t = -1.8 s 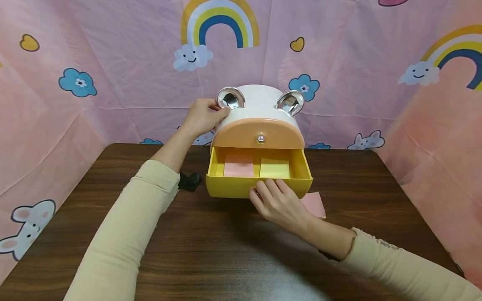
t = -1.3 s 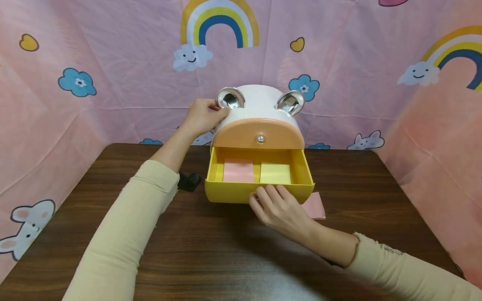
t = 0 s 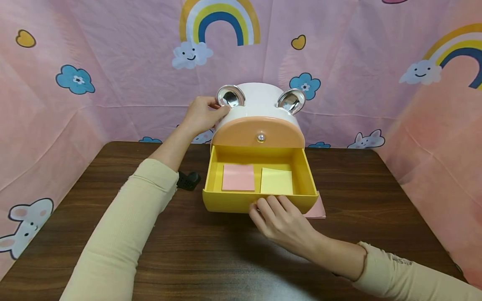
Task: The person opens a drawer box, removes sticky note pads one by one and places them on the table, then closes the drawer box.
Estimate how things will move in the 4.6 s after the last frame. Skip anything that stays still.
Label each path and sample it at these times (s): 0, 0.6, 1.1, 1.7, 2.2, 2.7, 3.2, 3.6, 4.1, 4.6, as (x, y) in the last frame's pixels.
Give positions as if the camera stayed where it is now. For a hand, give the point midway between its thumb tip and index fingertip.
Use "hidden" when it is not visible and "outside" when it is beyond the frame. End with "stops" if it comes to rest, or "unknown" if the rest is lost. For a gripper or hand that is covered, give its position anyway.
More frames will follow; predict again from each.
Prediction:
right hand: (250, 204) (251, 206) (251, 210) (251, 211) (250, 214) (251, 210) (248, 205) (242, 190) (234, 177) (225, 177)

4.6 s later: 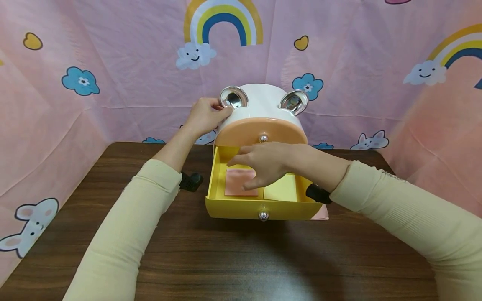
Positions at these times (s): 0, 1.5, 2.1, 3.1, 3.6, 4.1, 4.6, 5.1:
pink sticky note pad: (241, 182) (241, 183) (242, 183) (247, 176) (259, 168) (281, 163) (301, 161) (316, 162)
right hand: (229, 177) (223, 187) (224, 187) (233, 178) (244, 174) (265, 170) (283, 168) (298, 169)

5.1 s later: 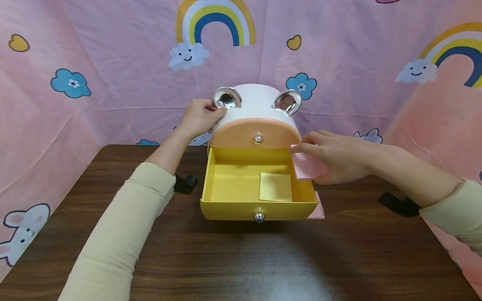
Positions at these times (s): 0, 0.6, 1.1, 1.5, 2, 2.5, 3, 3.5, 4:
pink sticky note pad: (310, 161) (325, 163) (334, 171) (334, 180) (336, 191) (337, 201) (337, 205) stops
right hand: (292, 168) (308, 167) (318, 174) (318, 182) (320, 192) (323, 200) (323, 205) (322, 208) (319, 208)

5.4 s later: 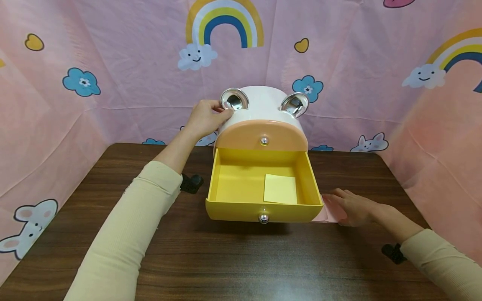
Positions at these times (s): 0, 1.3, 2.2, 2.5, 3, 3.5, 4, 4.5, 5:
right hand: (323, 210) (322, 184) (315, 165) (307, 162) (288, 165) (266, 170) (251, 176) (251, 179) (254, 185)

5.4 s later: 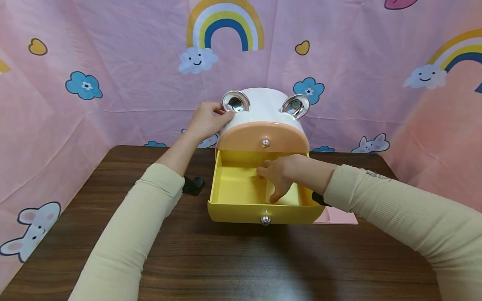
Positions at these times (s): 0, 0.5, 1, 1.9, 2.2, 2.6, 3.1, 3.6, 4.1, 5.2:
yellow sticky note pad: (282, 191) (283, 192) (282, 191) (276, 182) (279, 179) (284, 177) (290, 173) (307, 170) (327, 170) (351, 184)
right hand: (259, 190) (257, 191) (255, 192) (252, 182) (255, 182) (259, 182) (268, 177) (288, 174) (307, 174) (330, 188)

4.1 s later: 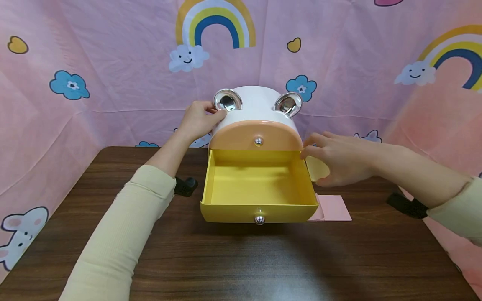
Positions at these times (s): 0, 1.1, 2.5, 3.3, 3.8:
yellow sticky note pad: (320, 168) (344, 181) (353, 203) (355, 207) (356, 208)
right hand: (300, 173) (324, 186) (335, 206) (338, 209) (337, 208)

